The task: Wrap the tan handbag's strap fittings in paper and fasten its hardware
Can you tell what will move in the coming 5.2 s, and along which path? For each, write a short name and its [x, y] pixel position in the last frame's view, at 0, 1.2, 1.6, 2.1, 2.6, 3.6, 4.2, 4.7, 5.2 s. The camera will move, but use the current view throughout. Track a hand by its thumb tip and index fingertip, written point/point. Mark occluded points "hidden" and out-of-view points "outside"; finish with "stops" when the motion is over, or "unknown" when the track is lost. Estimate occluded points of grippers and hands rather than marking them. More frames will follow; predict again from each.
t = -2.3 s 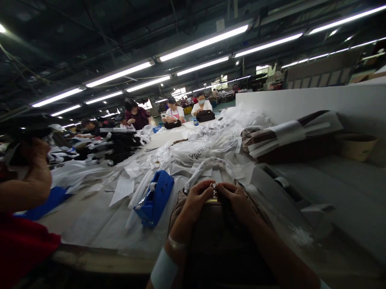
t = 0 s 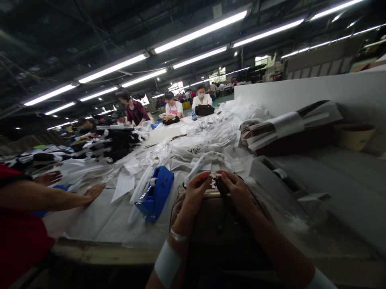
dark strap with metal clasp: [221, 186] [215, 185] [214, 185] [207, 184] [210, 185] [209, 189] [216, 194] [255, 198] [251, 203]
left hand: [211, 179]/[210, 174] [205, 177]/[204, 172] [209, 181]/[204, 169] [202, 177]/[205, 173] [204, 178]/[207, 174] [205, 179]/[207, 177] [211, 184]/[213, 183] [231, 176]/[237, 175] [235, 177]/[236, 175]
right hand: [221, 174]/[217, 173] [215, 175]/[203, 171] [217, 175]/[206, 174] [207, 171]/[205, 170] [210, 173]/[211, 174] [210, 171]/[210, 175] [212, 176]/[213, 184] [253, 181]/[252, 187] [254, 187]/[250, 195]

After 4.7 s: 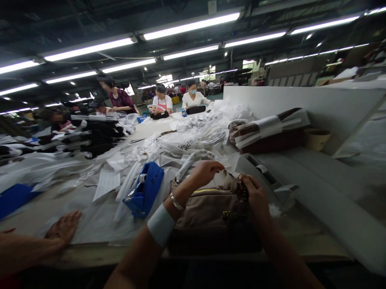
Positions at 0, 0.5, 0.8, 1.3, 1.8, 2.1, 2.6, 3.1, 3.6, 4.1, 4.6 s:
tan handbag: [208, 209] [213, 213] [215, 213] [212, 217] [213, 218] [214, 219] [214, 219] [212, 215] [212, 214] [217, 216] [210, 222]
dark strap with metal clasp: [242, 190] [236, 196] [235, 184] [227, 177] [227, 176] [226, 176] [226, 179] [227, 181] [227, 183] [231, 181] [236, 202]
left hand: [221, 171]/[227, 171] [223, 172]/[225, 171] [220, 168]/[222, 167] [221, 168]/[220, 167] [220, 167]/[220, 168] [220, 167]/[220, 168] [219, 166]/[220, 165] [224, 177]/[224, 176] [232, 176]/[229, 172] [234, 175]/[228, 175] [243, 196]/[246, 194]
right hand: [241, 176]/[239, 181] [241, 181]/[237, 188] [238, 168]/[234, 173] [228, 162]/[227, 164] [229, 162]/[229, 165] [228, 163]/[227, 168] [222, 171]/[222, 167] [227, 174]/[228, 171] [233, 175]/[230, 168] [251, 193]/[241, 181] [257, 238]/[243, 219]

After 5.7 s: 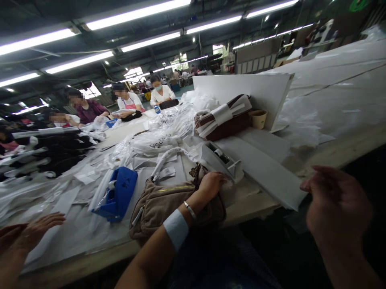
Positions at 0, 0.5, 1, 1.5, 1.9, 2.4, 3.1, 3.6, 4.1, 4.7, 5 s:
tan handbag: [176, 206] [176, 206] [179, 203] [184, 208] [184, 208] [186, 207] [183, 207] stops
small white wrapping paper: [228, 183] [226, 186] [205, 158] hidden hidden hidden hidden hidden hidden hidden hidden
left hand: [227, 182]/[230, 180] [220, 177]/[226, 184] [199, 163]/[200, 165] [197, 168]/[198, 165] [199, 168]/[198, 164] [198, 168]/[200, 167] [196, 161]/[197, 161] [195, 165]/[196, 164] [192, 166]/[194, 163] stops
right hand: [302, 178]/[301, 169] [232, 189]/[228, 182] [213, 162]/[210, 155] [204, 164]/[203, 165] [201, 165]/[201, 165] [200, 166]/[200, 166] [197, 163]/[198, 163] [199, 163]/[200, 164] [199, 165]/[198, 166] [198, 166]/[197, 167] [197, 167]/[196, 168]

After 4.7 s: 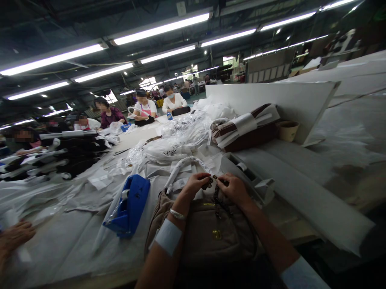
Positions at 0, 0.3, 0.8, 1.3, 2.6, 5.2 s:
tan handbag: [202, 230] [202, 230] [203, 230] [202, 230] [207, 232] [190, 224]
dark strap with metal clasp: [216, 191] [216, 191] [215, 191] [215, 187] [218, 186] [208, 189]
left hand: [213, 179]/[211, 176] [213, 180]/[211, 177] [216, 182]/[213, 179] [211, 175]/[211, 175] [216, 172]/[221, 175] unknown
right hand: [218, 181]/[216, 181] [218, 181]/[216, 182] [216, 182]/[215, 182] [219, 179]/[218, 174] [222, 180]/[220, 181] [207, 182]/[208, 185]

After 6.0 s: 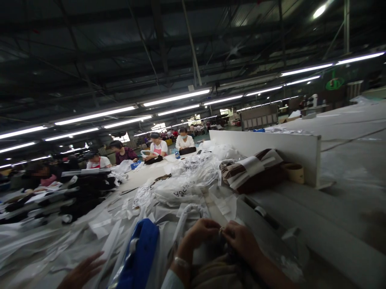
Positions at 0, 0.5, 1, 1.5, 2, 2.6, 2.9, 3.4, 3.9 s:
tan handbag: [216, 275] outside stops
small white wrapping paper: [226, 218] [219, 214] [223, 218] [228, 211] [224, 215] [224, 217] [223, 219] stops
left hand: [202, 241]/[205, 228] [215, 212]/[216, 209] [224, 218]/[225, 216] [224, 225]/[226, 220] [222, 216]/[222, 215] [223, 216]/[224, 216] [223, 216]/[224, 216] [226, 220]/[226, 218] [226, 222]/[224, 215]
right hand: [225, 231]/[224, 237] [224, 223]/[222, 220] [223, 224]/[221, 224] [227, 220]/[225, 220] [229, 218]/[226, 215] [229, 217]/[227, 214] [229, 218]/[229, 217] stops

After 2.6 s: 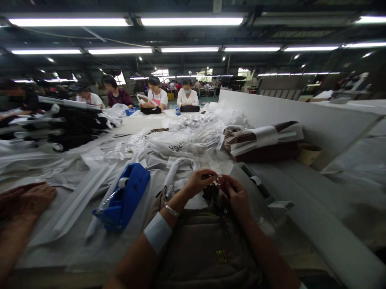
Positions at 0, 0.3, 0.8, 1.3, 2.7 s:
small white wrapping paper: [218, 178] [217, 180] [219, 182] [217, 181] [206, 182]
left hand: [218, 178]/[218, 177] [219, 178]/[218, 178] [220, 181]/[219, 180] [220, 183]/[219, 177] [206, 174]/[204, 180]

